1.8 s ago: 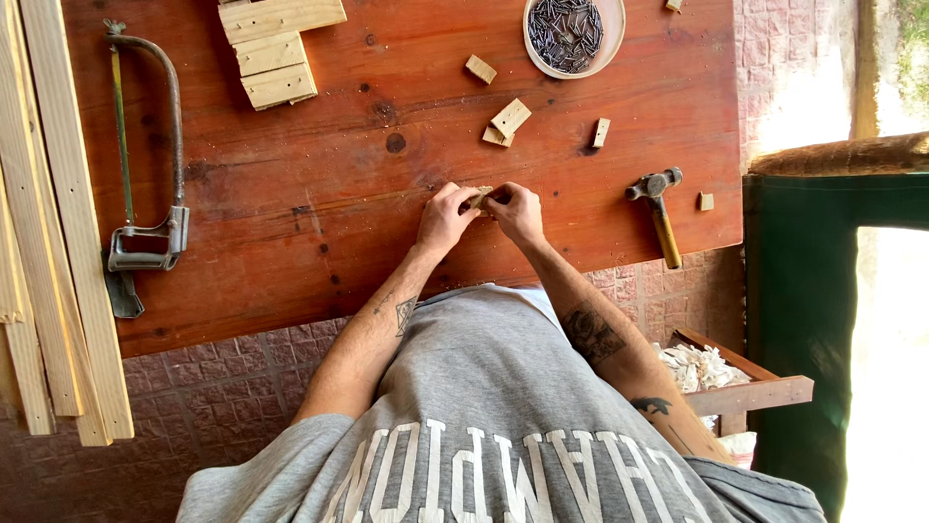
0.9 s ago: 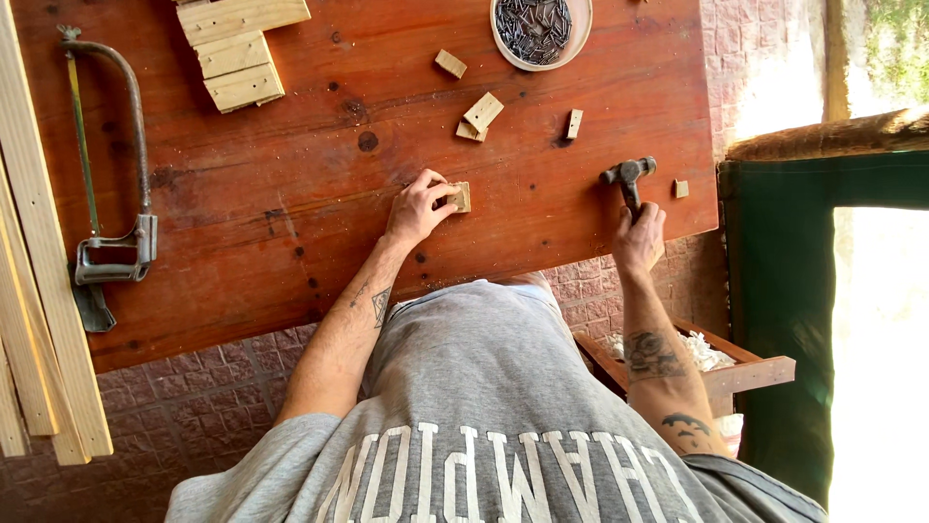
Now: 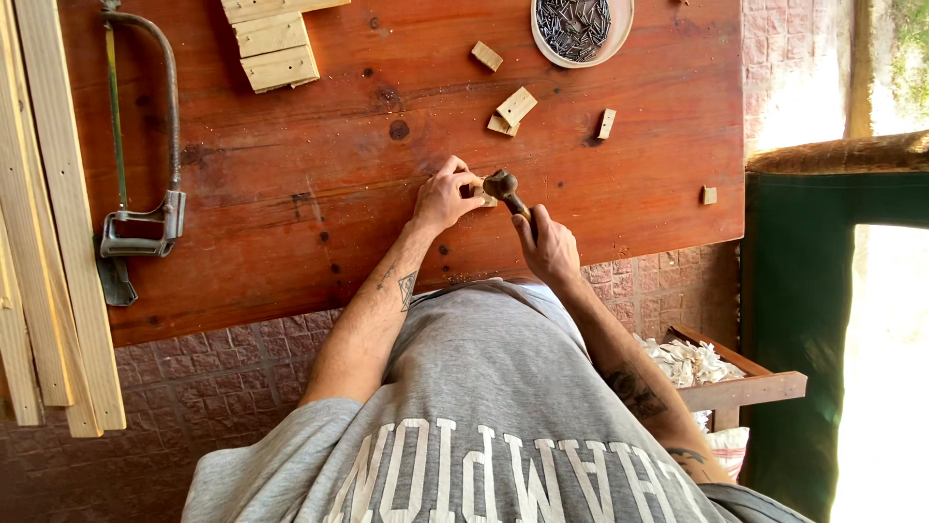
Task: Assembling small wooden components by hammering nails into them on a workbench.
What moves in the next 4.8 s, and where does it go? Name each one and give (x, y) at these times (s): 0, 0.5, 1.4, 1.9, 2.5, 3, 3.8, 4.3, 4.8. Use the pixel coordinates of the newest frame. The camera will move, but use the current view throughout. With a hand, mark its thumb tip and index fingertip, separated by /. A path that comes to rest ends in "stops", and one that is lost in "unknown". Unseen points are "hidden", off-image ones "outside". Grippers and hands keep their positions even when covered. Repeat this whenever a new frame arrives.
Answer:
ball-peen hammer with yellow handle: (514, 202) (509, 207) (508, 213) (510, 204) (521, 197) (523, 203) (512, 195) (548, 197) (573, 210)
stacked wooden block assembly: (483, 192) (479, 193) (476, 192) (481, 189) (483, 186) (484, 187) (481, 185) (481, 183) (454, 200)
left hand: (486, 202)/(485, 186) (484, 204)/(482, 190) (484, 202)/(482, 186) (487, 201)/(483, 185) (484, 194)/(485, 177) (487, 208)/(478, 174) (480, 205)/(473, 173) (478, 206)/(473, 171) (457, 221)/(447, 180)
right hand: (515, 217)/(529, 226) (511, 224)/(527, 226) (508, 229)/(523, 227) (510, 220)/(530, 228) (518, 214)/(535, 223) (520, 218)/(536, 229) (510, 211)/(529, 221) (543, 213)/(562, 226) (565, 225)/(585, 218)

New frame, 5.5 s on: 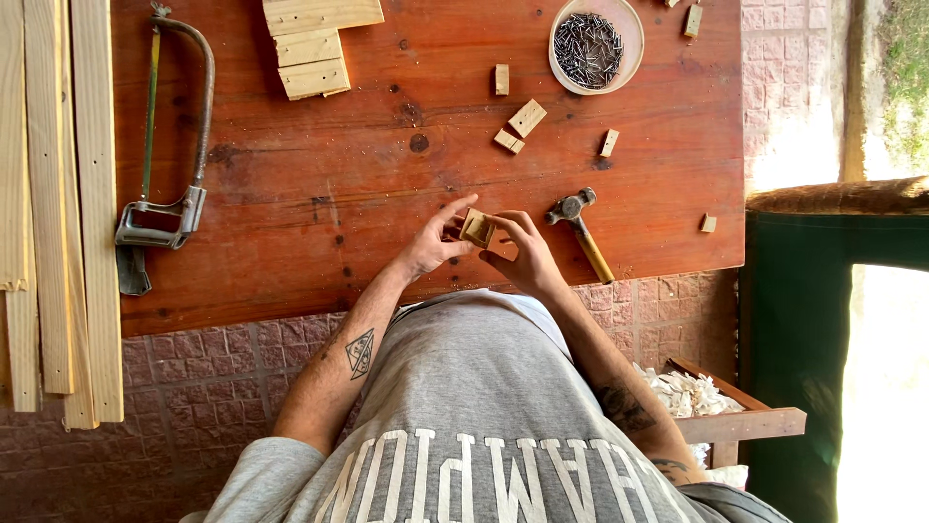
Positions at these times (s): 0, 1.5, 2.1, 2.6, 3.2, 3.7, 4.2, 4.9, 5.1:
stacked wooden block assembly: (476, 228) (492, 142) outside outside stops
narrow wooden block with a hole: (608, 142) (608, 142) (608, 142) (608, 142) (608, 142) (608, 142) (608, 142) (608, 149) (624, 169)
left hand: (473, 251)/(471, 200) (393, 200)/(375, 176) (397, 196)/(376, 175) (396, 196)/(379, 170) (394, 202)/(380, 177) (494, 231)/(520, 207) (481, 205)/(463, 198) (552, 178)/(561, 175) (594, 176)/(582, 183)
right hand: (482, 256)/(488, 216) (494, 165)/(499, 123) outside outside (544, 182)/(545, 189) (433, 280)/(421, 251) (484, 254)/(476, 191) (605, 159)/(604, 146) (603, 178)/(601, 168)

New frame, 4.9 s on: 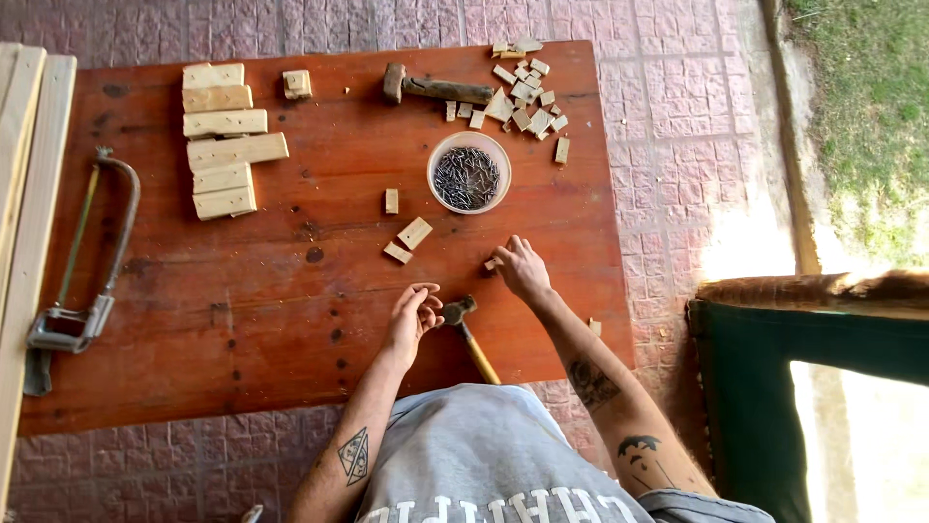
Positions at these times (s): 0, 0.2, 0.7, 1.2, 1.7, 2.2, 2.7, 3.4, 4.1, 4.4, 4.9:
narrow wooden block with a hole: (493, 263) (497, 284) (496, 308) (504, 327) (520, 298) (483, 321) (507, 280) (526, 154) stops
small thin wooden block: (398, 253) (398, 253) (398, 253) (398, 253) (398, 253) (398, 253) (398, 253) (406, 268) (482, 295) (489, 311) (488, 314)
left hand: (426, 293)/(436, 290) (466, 291)/(462, 296) (497, 294)/(493, 322) (497, 313)/(490, 344) (473, 297)/(493, 299) (466, 294)/(490, 295) (463, 281)/(471, 274) (413, 277)/(402, 267) (498, 290)/(488, 305) (496, 307)/(480, 332) (485, 310)/(479, 335)
right hand: (497, 270)/(494, 259) (484, 290)/(485, 281) (499, 301)/(489, 320) (507, 313)/(510, 347) (527, 286)/(507, 306) (493, 326)/(485, 316) (501, 286)/(496, 269) (527, 203)/(528, 196) (484, 285)/(487, 311) (487, 298)/(499, 331) (504, 297)/(504, 340)

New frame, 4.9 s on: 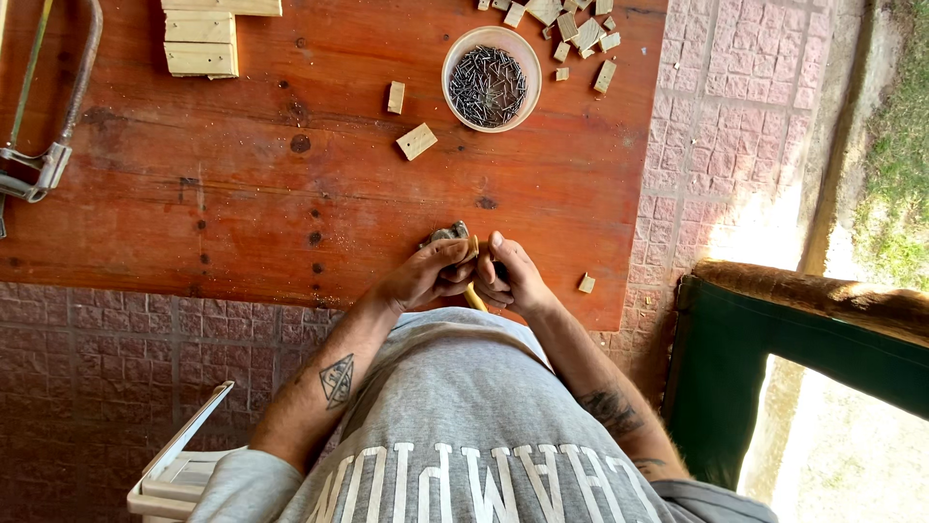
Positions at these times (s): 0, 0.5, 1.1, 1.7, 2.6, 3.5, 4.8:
small thin wooden block: (475, 248) (473, 246) (565, 98) (541, 152) stops
small rectangular wooden block: (395, 97) (395, 97) (395, 97) (396, 100) (466, 226) (515, 221) (533, 209)
small broken wood chip: hidden hidden hidden hidden hidden (503, 193) (530, 166)
left hand: (472, 244)/(460, 269) (471, 250)/(463, 268) (421, 219)/(441, 200) (395, 114)/(383, 99) (460, 223)/(455, 245) (477, 211)/(479, 176) (368, 249)/(327, 208)
right hand: (496, 233)/(487, 279) (481, 238)/(471, 242) (561, 113)/(562, 127) (547, 165)/(557, 153) (472, 215)/(469, 236) (517, 211)/(513, 214) (587, 81)/(588, 64)

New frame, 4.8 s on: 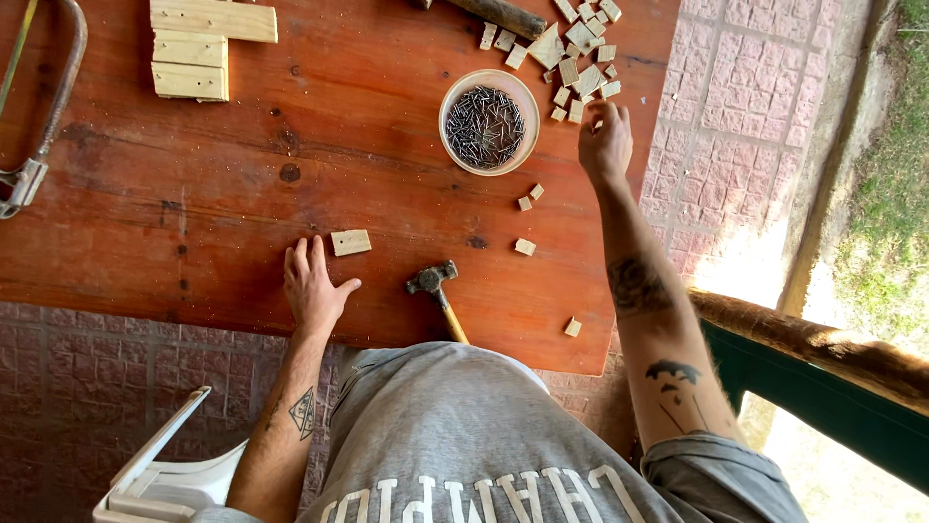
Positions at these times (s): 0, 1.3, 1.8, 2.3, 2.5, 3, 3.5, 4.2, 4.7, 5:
narrow wooden block with a hole: (559, 113) (540, 154) stops
wider wooden block with holes: (350, 243) (350, 243) (348, 258) (326, 278) (328, 270) (322, 265) (322, 266) (331, 265) stops
small square wood piece: hidden hidden (423, 256) (359, 288) (351, 286) (340, 263) (344, 264) hidden hidden hidden
left hand: (358, 283)/(318, 240) (358, 280)/(322, 240) (352, 268)/(343, 249) (327, 276)/(330, 260) (324, 269)/(329, 255) (324, 276)/(327, 257) (327, 274)/(328, 259) (330, 268)/(328, 261) (334, 265)/(332, 256) (327, 266)/(324, 245)
right hand: (588, 128)/(591, 111) (544, 160)/(549, 138) (422, 265)/(423, 245) (360, 295)/(363, 277) (349, 294)/(356, 276) (341, 273)/(347, 260) (344, 271)/(349, 258) (344, 296)/(340, 272) (343, 298)/(344, 266) (366, 276)/(372, 257)

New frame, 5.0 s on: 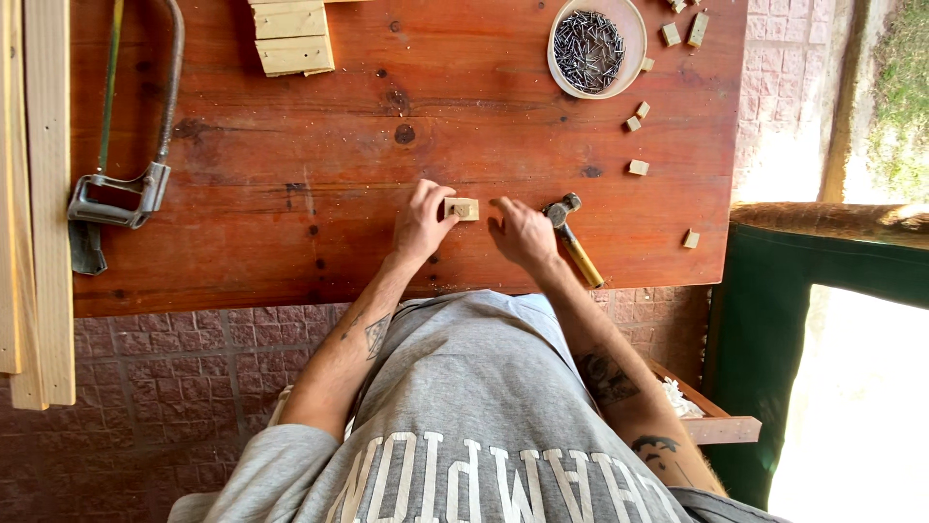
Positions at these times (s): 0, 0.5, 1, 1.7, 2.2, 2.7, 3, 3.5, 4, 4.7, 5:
small metal nail: hidden hidden hidden (496, 213) (469, 213) (465, 211) stops
left hand: (454, 218)/(452, 197) (442, 210)/(443, 196) (451, 207)/(455, 195) (455, 221)/(459, 207) stops
right hand: (491, 222)/(492, 203) (586, 69)/(585, 67) (576, 64)/(569, 61) (490, 212)/(493, 206) (472, 216)/(474, 210) (471, 214)/(472, 212) (468, 220)/(468, 218) (469, 222)/(468, 222) (472, 222)/(468, 222) (491, 210)/(482, 206) (563, 230)/(577, 224)

